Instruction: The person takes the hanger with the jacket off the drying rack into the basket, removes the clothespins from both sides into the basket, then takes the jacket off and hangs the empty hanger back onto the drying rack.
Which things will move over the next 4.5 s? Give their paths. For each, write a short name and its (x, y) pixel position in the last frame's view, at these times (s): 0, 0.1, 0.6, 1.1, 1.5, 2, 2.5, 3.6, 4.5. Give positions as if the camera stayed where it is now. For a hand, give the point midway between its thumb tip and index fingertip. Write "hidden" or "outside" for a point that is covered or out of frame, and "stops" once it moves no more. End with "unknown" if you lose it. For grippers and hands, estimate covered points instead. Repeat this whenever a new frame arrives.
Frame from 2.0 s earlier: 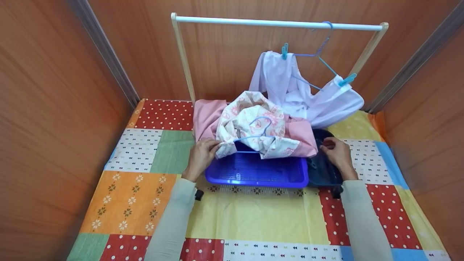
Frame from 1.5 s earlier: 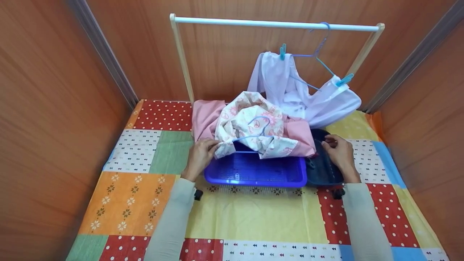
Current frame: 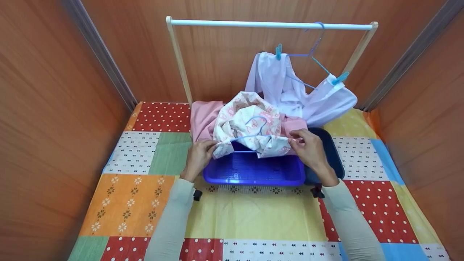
right hand: (286, 137) (283, 138) (269, 138) (266, 137) (270, 136) (283, 137) (295, 138) (308, 142) (310, 143)

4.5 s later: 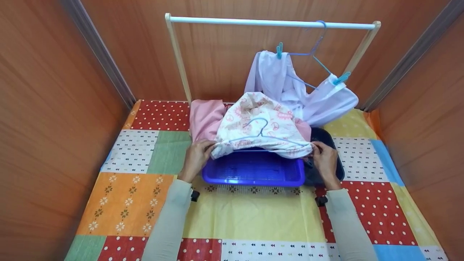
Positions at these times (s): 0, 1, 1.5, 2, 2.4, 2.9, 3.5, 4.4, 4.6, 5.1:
right hand: (310, 143) (306, 145) (309, 146) (305, 145) (307, 146) (310, 147) (308, 146) (308, 144) (307, 141) (298, 141)

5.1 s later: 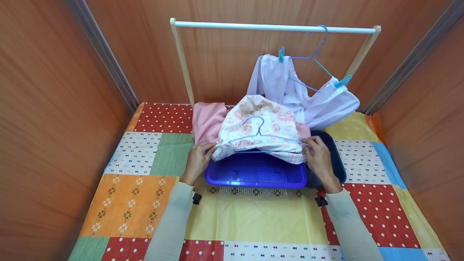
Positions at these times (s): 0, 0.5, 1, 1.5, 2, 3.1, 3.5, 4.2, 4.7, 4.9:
blue wire hanger: (260, 138) (259, 138) (261, 139) (265, 138) (269, 139) (279, 139) (283, 138) (292, 136) (297, 133) (300, 130)
right hand: (300, 143) (300, 142) (303, 142) (307, 141) (311, 140) (323, 140) (327, 139) (338, 137) (347, 136) (351, 134)

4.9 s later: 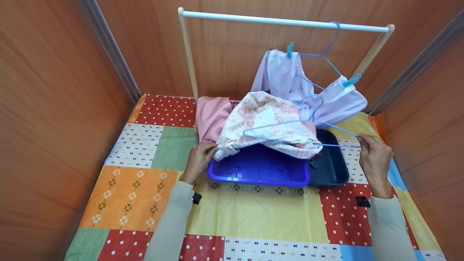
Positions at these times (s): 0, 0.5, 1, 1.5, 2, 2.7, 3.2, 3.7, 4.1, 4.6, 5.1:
blue wire hanger: (305, 129) (320, 109) (314, 98) (306, 92) (296, 80) (279, 69) (266, 61) (256, 54) (246, 52) (246, 50) (237, 55)
right hand: (357, 135) (366, 128) (361, 120) (353, 112) (346, 100) (329, 87) (315, 79) (301, 72) (291, 70) (287, 67) (278, 69)

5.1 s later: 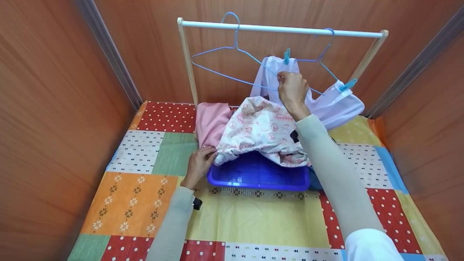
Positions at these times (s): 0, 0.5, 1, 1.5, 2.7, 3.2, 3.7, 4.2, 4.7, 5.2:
blue wire hanger: (235, 62) (229, 68) (230, 68) (222, 67) stops
left hand: (215, 152) (215, 152) (215, 152) (216, 154) (216, 151) (210, 147) (212, 150) (211, 147) (221, 146) (240, 155)
right hand: (275, 75) (269, 78) (268, 82) (275, 91) (298, 133) (299, 145) (299, 149) (301, 147) (288, 146) (273, 157)

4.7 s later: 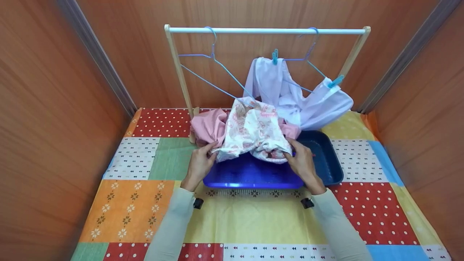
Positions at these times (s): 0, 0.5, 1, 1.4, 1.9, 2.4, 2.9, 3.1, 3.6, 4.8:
left hand: (215, 148) (233, 155) (245, 169) (245, 169) (245, 165) (233, 163) (203, 132) (196, 124) (190, 118) (204, 126)
right hand: (281, 145) (267, 156) (256, 170) (258, 169) (258, 165) (263, 165) (280, 135) (280, 126) (273, 117) (276, 126)

